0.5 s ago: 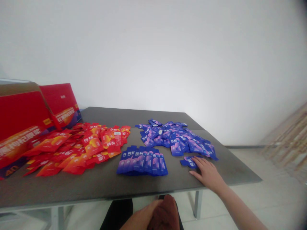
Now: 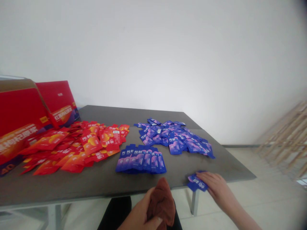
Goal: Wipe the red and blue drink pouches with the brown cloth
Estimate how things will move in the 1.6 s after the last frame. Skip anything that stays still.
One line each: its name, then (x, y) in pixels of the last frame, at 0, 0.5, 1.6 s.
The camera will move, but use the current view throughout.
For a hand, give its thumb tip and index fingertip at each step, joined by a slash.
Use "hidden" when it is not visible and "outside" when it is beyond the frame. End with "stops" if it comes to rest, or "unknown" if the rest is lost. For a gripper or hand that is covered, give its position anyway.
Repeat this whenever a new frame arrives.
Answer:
brown cloth: hidden (185, 190) (180, 194)
blue drink pouch: (201, 182) (177, 209) (181, 216)
right hand: (204, 185)/(197, 178) (179, 199)/(170, 197) (177, 207)/(174, 196)

